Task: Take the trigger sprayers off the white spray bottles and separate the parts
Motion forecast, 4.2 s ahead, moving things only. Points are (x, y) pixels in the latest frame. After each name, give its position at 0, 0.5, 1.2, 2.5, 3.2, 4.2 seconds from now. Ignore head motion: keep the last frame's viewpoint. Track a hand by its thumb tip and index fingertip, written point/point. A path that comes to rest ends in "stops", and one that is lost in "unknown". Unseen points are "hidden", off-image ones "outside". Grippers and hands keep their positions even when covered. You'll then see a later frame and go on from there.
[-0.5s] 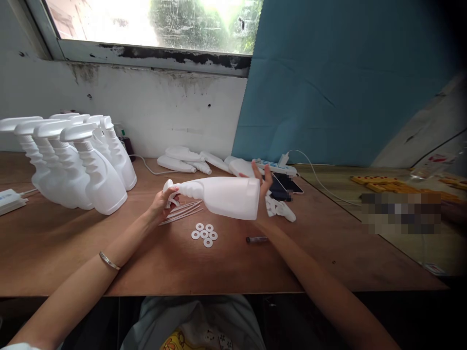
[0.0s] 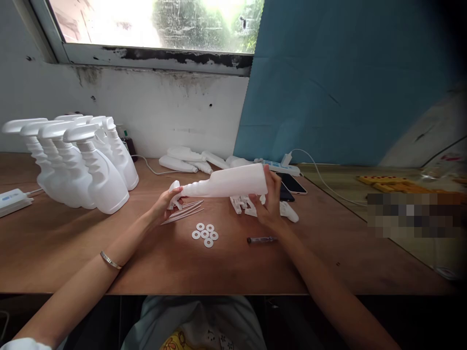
white plastic spray bottle: (228, 182) (223, 180) (220, 181) (221, 182) (221, 185) (226, 192)
white trigger sprayer with dip tube: (175, 191) (172, 191) (170, 191) hidden (171, 192) (172, 203)

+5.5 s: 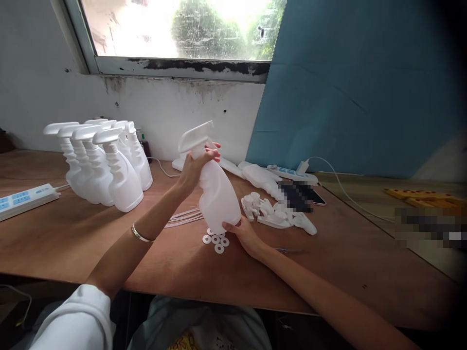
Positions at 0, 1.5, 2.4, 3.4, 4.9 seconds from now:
white plastic spray bottle: (217, 196) (160, 167) stops
white trigger sprayer with dip tube: (196, 137) (152, 130) stops
white trigger sprayer head: hidden (248, 200) (246, 204) (222, 222) (216, 223)
white ring washer: (211, 231) (211, 231) (211, 229) (218, 220) (218, 220)
left hand: (218, 154)/(220, 156) (164, 166)/(145, 145) (211, 230)/(212, 229) (219, 229)/(219, 222) (219, 230)/(215, 225)
right hand: (223, 222)/(222, 211) (236, 214)/(232, 212) (246, 209)/(243, 207) (220, 228)/(220, 223) (221, 225)/(220, 225)

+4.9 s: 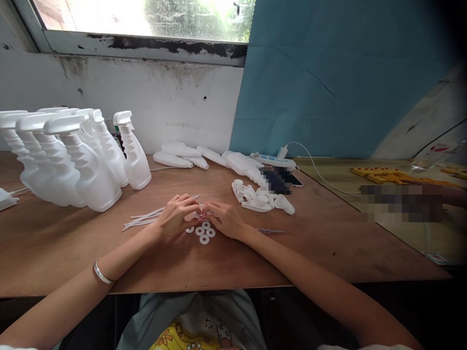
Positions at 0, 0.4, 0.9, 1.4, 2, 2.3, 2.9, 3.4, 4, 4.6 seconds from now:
white trigger sprayer head: (198, 214) (202, 214) (205, 210) (204, 209) (204, 210) (205, 210) (203, 211) (204, 211) (204, 211) (208, 216)
thin white dip tube: hidden hidden (175, 207) (176, 199) (164, 175) (160, 173) (160, 183) (162, 183) (174, 169) (202, 163)
left hand: (203, 220)/(199, 216) (202, 220)/(201, 212) (185, 204)/(182, 207) (180, 200)/(177, 202) (171, 181)/(167, 180) (176, 202)/(175, 204) (199, 204)/(197, 205) (202, 205)/(201, 207) (202, 202)/(202, 204) (209, 212)/(205, 208)
right hand: (205, 215)/(203, 215) (203, 217)/(204, 205) (205, 212)/(207, 199) (205, 212)/(207, 199) (206, 212)/(207, 199) (205, 213)/(207, 199) (202, 217)/(199, 206) (202, 216)/(200, 207) (203, 212)/(203, 199) (245, 178)/(251, 167)

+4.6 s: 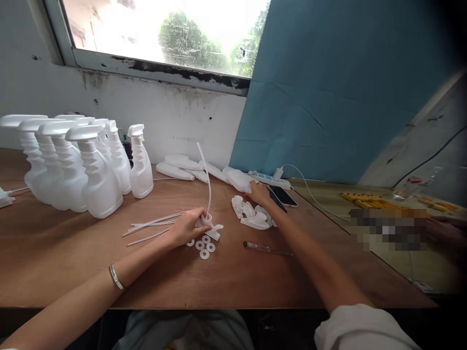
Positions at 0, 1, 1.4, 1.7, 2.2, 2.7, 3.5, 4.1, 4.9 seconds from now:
white plastic spray bottle: (239, 180) (191, 47) (240, 151) (247, 186) (237, 196) (224, 208) (220, 197) stops
white trigger sprayer head: (211, 229) (210, 231) (202, 215) (188, 208) (175, 208) (165, 206) (163, 207) (162, 209) (160, 213)
left hand: (212, 225)/(207, 221) (209, 226)/(207, 224) (205, 208)/(196, 195) (199, 199)/(199, 200) (186, 198)/(187, 199) (178, 197)/(179, 199) (177, 196)/(177, 198) unknown
right hand: (245, 194)/(251, 185) (187, 101)/(192, 96) (220, 170)/(229, 152) (222, 192)/(228, 181) unknown

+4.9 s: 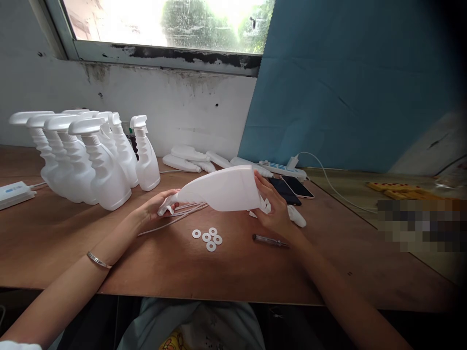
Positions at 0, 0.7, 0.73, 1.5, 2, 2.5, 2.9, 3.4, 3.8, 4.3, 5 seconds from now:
white plastic spray bottle: (223, 190) (232, 189) (232, 189) (233, 198) (231, 192) (216, 215) (219, 215) (221, 218) (220, 196) (126, 181) (130, 178)
white trigger sprayer head: (166, 205) (171, 197) (172, 197) (172, 191) (170, 170) (178, 148) (193, 139) (199, 140) (216, 128) (105, 129) (110, 128)
left hand: (181, 191)/(183, 194) (182, 192)/(183, 189) (182, 192)/(183, 189) (187, 196)/(184, 190) (177, 165)/(174, 163) (193, 143)/(192, 144) (218, 142)/(216, 146) (228, 142)/(227, 146) (229, 204)/(216, 196) (137, 177)/(113, 168) (138, 181)/(107, 164)
right hand: (250, 204)/(255, 179) (255, 208)/(263, 187) (254, 207)/(263, 185) (265, 186)/(261, 197) (261, 183)/(252, 192) (228, 243)/(228, 248) (214, 257)/(213, 266) (212, 262)/(210, 267) (212, 242)/(199, 246) (214, 232)/(207, 228) (242, 200)/(245, 190)

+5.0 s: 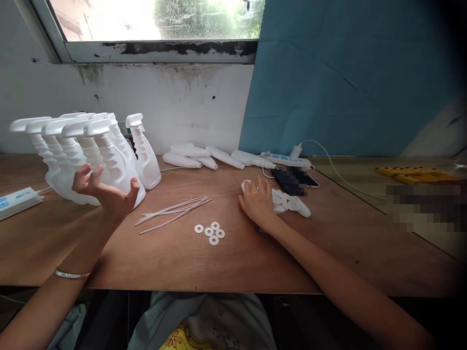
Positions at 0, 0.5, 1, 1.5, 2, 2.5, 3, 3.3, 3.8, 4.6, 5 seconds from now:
white trigger sprayer head: (247, 187) (217, 206) (217, 215) (215, 216) (214, 219) (214, 219) (212, 220) stops
white ring washer: (198, 228) (199, 230) (205, 223) (211, 215) stops
left hand: (137, 180)/(104, 165) (198, 233)/(200, 231) (210, 219)/(216, 211) (207, 222)/(214, 213) (209, 222)/(211, 219) (209, 223)/(210, 224) (210, 227)/(207, 223) (209, 225)/(209, 222) (209, 226)/(208, 224) (209, 224)/(209, 218) (210, 228)/(207, 224)
right hand: (244, 193)/(246, 183) (219, 212)/(218, 210) (212, 222)/(212, 206) (212, 220)/(215, 211) (213, 225)/(214, 221) (215, 224)/(214, 227) (214, 228)/(217, 218) (214, 226)/(217, 219) (214, 226)/(216, 221) (215, 224)/(215, 219) (214, 229)/(211, 225)

